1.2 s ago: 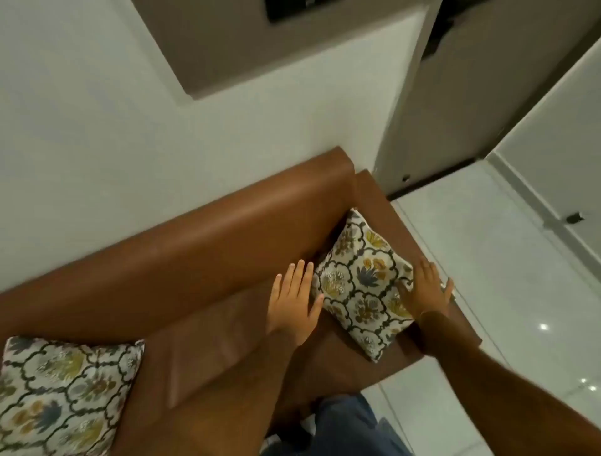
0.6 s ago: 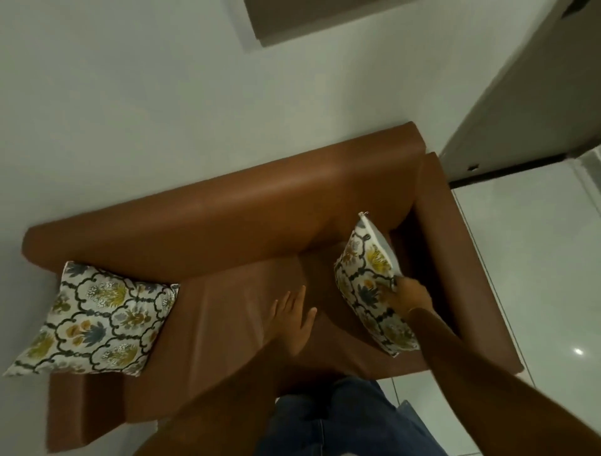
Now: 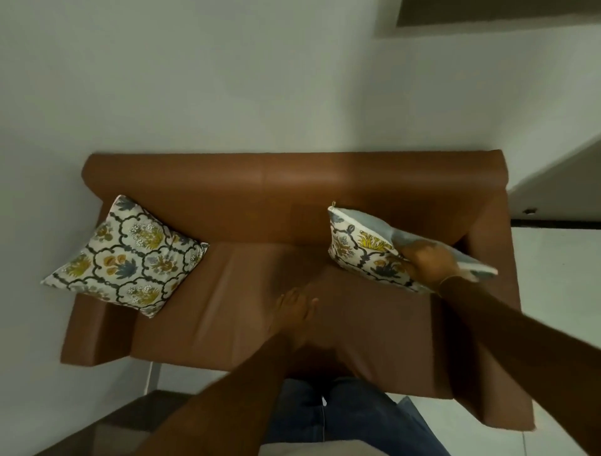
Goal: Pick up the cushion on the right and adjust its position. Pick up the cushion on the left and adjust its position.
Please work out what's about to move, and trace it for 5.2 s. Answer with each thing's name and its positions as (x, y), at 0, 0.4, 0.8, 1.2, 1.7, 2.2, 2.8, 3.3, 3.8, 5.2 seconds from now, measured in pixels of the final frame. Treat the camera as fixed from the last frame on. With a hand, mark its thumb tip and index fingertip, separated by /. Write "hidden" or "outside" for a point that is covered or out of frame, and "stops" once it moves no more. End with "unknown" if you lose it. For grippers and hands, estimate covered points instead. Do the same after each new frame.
floral patterned cushion: (394, 254) (373, 249) (364, 247) (365, 245) (369, 247) stops
floral patterned cushion: (130, 258) (130, 258) (130, 258) (130, 258) (130, 258) (130, 258) (130, 258) (130, 258) (130, 258) (200, 244)
left hand: (313, 299)/(308, 287) (286, 305)/(288, 302) (281, 310)/(282, 312) (272, 312)/(271, 309) (273, 325)/(267, 315) (257, 312)/(244, 283) (204, 294)/(191, 267) (146, 278)/(137, 257) (120, 255)/(88, 237) (165, 241)/(173, 230)
right hand: (399, 259)/(396, 242) (373, 249)/(364, 231) (365, 243)/(361, 228) (348, 259)/(357, 260) (355, 257)/(353, 244) (321, 270)/(311, 243) (236, 277)/(230, 250) (182, 276)/(184, 249) (184, 266)/(190, 240) (238, 342)/(251, 325)

